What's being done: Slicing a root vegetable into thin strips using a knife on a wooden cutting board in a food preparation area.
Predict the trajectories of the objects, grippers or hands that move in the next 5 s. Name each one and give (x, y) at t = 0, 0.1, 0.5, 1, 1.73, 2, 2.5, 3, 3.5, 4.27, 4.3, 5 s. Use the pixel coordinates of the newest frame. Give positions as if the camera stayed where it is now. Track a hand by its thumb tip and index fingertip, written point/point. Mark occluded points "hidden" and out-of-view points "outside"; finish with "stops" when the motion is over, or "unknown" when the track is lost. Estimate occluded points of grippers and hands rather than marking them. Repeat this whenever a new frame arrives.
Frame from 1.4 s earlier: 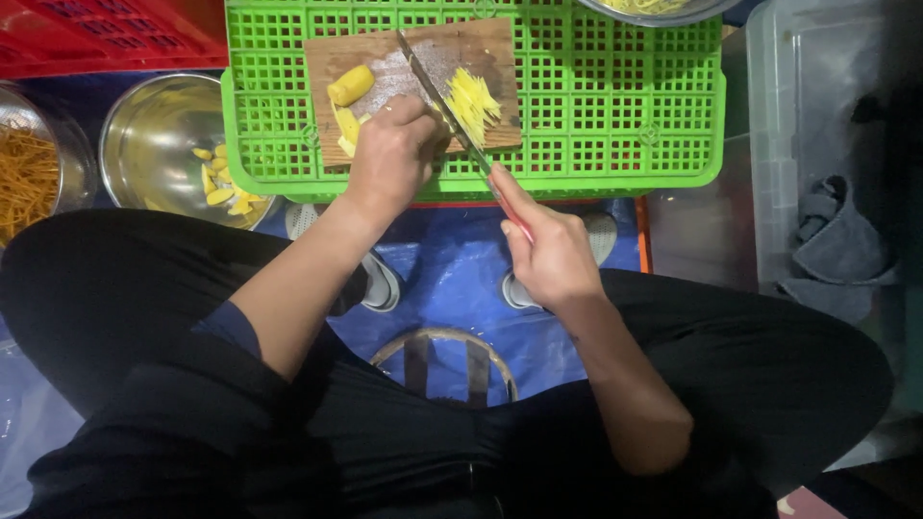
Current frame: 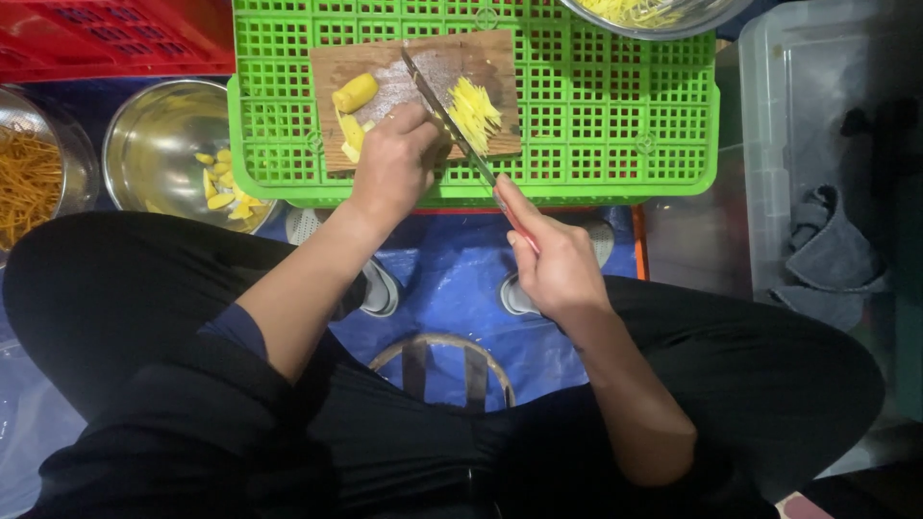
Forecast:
red-handled knife: (470, 153) (470, 152) (467, 152) (473, 145) (465, 147) (471, 156) (480, 138) (488, 173) (489, 164) (504, 132) (506, 130) outside
bunch of thin yellow ginger strips: (473, 112) (473, 112) (473, 112) (473, 112) (473, 112) (473, 112) (473, 112) (486, 122) (471, 129) (475, 108) (477, 106) outside
left hand: (451, 134)/(437, 151) (448, 130)/(438, 149) (451, 134)/(441, 148) (444, 135)/(446, 146) (446, 135)/(442, 150) (443, 135)/(444, 149) (441, 138)/(441, 149) (475, 108)/(514, 106) (452, 160)/(467, 128) (468, 113)/(482, 103) (472, 111)/(486, 98) outside
right hand: (511, 234)/(494, 175) (509, 232)/(492, 174) (510, 232)/(493, 173) (513, 228)/(497, 164) (510, 231)/(493, 171) (512, 238)/(495, 178) (520, 219)/(505, 159) (520, 247)/(501, 197) (516, 221)/(494, 186) (537, 178)/(513, 151) (539, 175)/(515, 147) (725, 20)/outside

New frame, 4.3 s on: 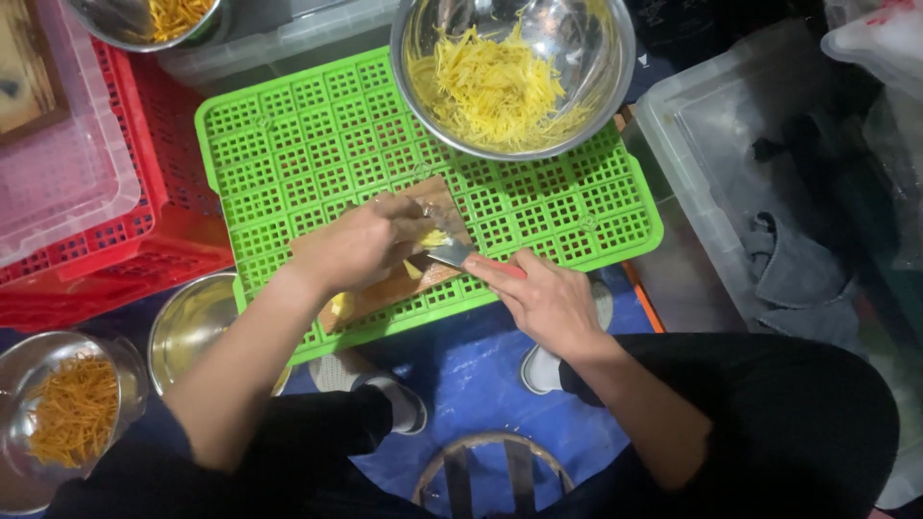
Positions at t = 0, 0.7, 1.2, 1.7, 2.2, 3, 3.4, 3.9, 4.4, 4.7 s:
red-handled knife: (456, 258) (559, 79) (567, 89) (594, 93) (581, 104) (587, 104) (518, 192) (477, 298) (487, 281) (482, 276)
bunch of thin yellow ginger strips: (431, 239) (523, 51) hidden hidden hidden hidden hidden hidden hidden hidden
left hand: (425, 250)/(435, 234) (510, 43)/(485, 61) (523, 82)/(524, 85) (437, 103)/(453, 66) (428, 283)/(428, 265) (422, 282)/(414, 261) (403, 281)/(402, 273) (407, 265)/(406, 252) (402, 262)/(405, 255) (410, 262)/(413, 247)
right hand: (495, 286)/(468, 269) (595, 132)/(572, 94) (617, 137)/(587, 101) (648, 145)/(620, 104) (617, 153)/(602, 112) (625, 143)/(610, 103) (563, 232)/(554, 199) (521, 344)/(497, 301) (527, 336)/(508, 287) (526, 335)/(510, 288)

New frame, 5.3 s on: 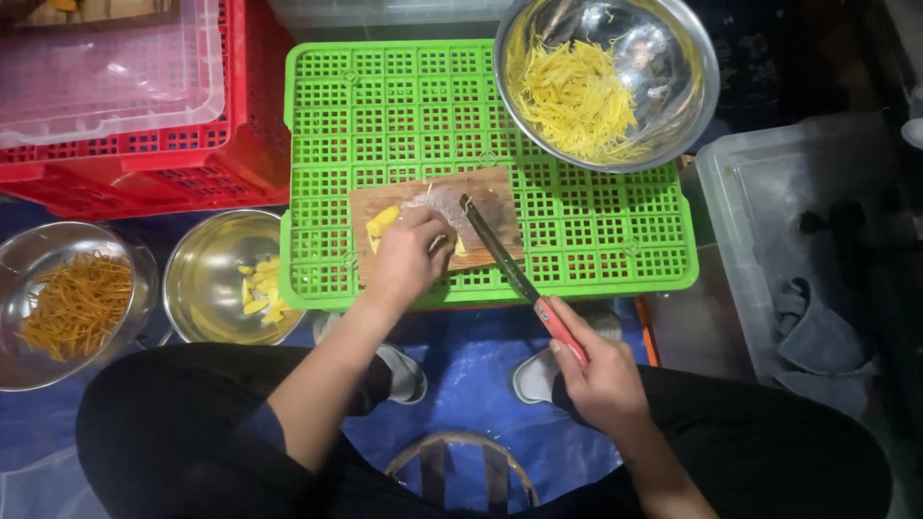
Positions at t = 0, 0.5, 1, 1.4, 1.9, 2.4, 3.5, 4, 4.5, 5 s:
red-handled knife: (522, 281) (513, 293) (508, 289) (499, 282) (493, 280) (499, 277) (489, 275) (501, 269) (507, 264) (520, 267)
small yellow ginger slice: (459, 247) (458, 245) (459, 226) (461, 230) (461, 230) (464, 234) (468, 240) (454, 223) (459, 226) (466, 227)
left hand: (450, 243)/(450, 244) (459, 253)/(456, 234) (469, 246)/(465, 241) (470, 245)/(467, 243) (467, 247)/(466, 249) (463, 247)/(461, 245) (460, 238)/(457, 229) (450, 230)/(448, 219) (452, 233)/(445, 228) (477, 236)/(471, 225)
right hand: (559, 346)/(553, 296) (542, 357)/(540, 307) (539, 354)/(537, 303) (526, 357)/(526, 303) (522, 354)/(519, 303) (523, 344)/(518, 289) (511, 344)/(504, 292) (522, 336)/(517, 279) (525, 333)/(522, 273) (532, 329)/(531, 272)

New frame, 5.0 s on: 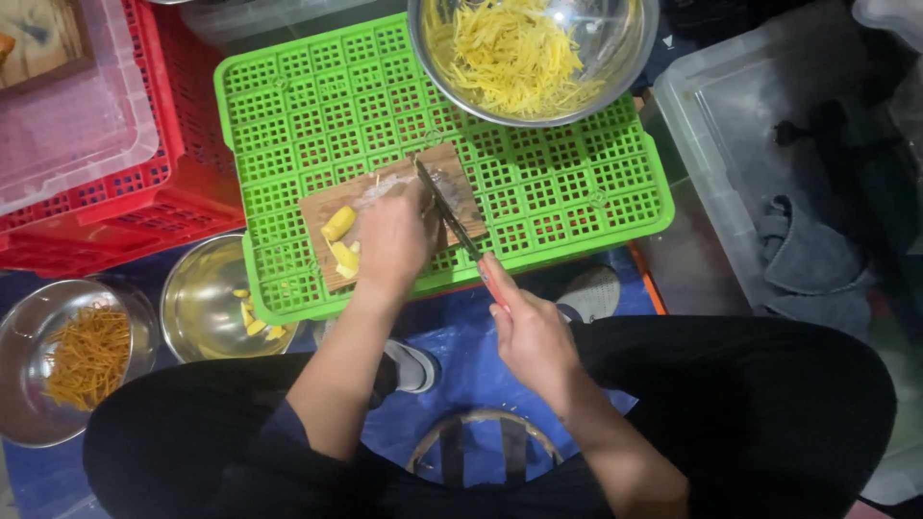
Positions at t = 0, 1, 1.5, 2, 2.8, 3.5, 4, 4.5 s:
red-handled knife: (467, 245) (463, 244) (455, 248) (448, 251) (449, 245) stops
left hand: (432, 220)/(423, 210) (434, 230)/(429, 217) (441, 227)/(439, 221) stops
right hand: (491, 305)/(480, 248) (492, 307)/(479, 254) (481, 312)/(468, 255) (472, 313)/(455, 262) (479, 300)/(459, 252) (473, 306)/(452, 257) (477, 295)/(462, 247) (479, 302)/(462, 253)

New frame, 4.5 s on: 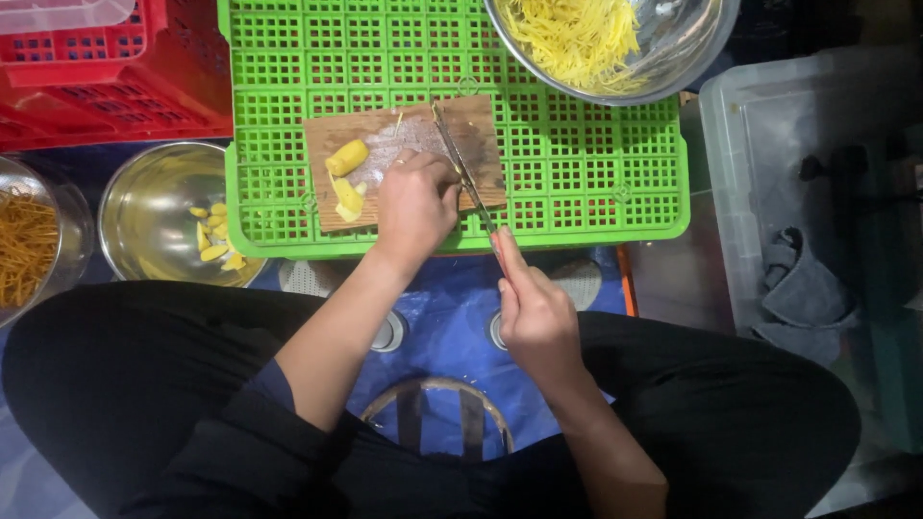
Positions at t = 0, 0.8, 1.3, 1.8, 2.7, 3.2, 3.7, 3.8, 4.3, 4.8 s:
left hand: (456, 190)/(456, 185) (457, 189)/(457, 186) (455, 187)/(459, 183) (455, 190)/(456, 185) (456, 186)/(458, 182) (457, 186)/(458, 181) (457, 186)/(458, 183) (457, 186)/(458, 183) (453, 185)/(450, 183) (442, 177)/(451, 179)
right hand: (499, 277)/(495, 221) (507, 279)/(502, 221) (503, 284)/(496, 230) (504, 282)/(501, 225) (504, 282)/(499, 224) (502, 281)/(496, 226) (505, 281)/(500, 224) (505, 280)/(499, 223) (507, 271)/(498, 215) (513, 262)/(507, 203)

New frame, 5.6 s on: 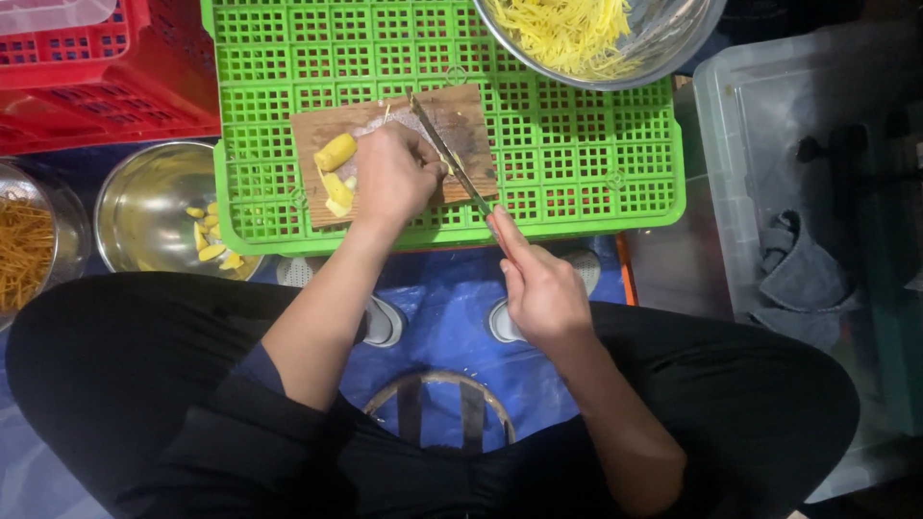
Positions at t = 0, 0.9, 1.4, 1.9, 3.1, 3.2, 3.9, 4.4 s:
red-handled knife: (472, 192) (470, 191) (476, 188) (460, 197) (448, 205) (447, 203) (447, 205) (455, 205)
small yellow ginger slice: (448, 169) (452, 172) (441, 173) (429, 173) (432, 182) (433, 181) (435, 184) (431, 176)
left hand: (433, 166)/(440, 168) (439, 169)/(439, 172) (439, 168)/(434, 167) (422, 176)/(416, 164) stops
right hand: (507, 265)/(495, 206) (501, 264)/(493, 204) (505, 260)/(499, 200) (489, 269)/(482, 205) (480, 277)/(471, 218) (481, 278)/(473, 220) (479, 279)/(470, 226) (484, 277)/(476, 220)

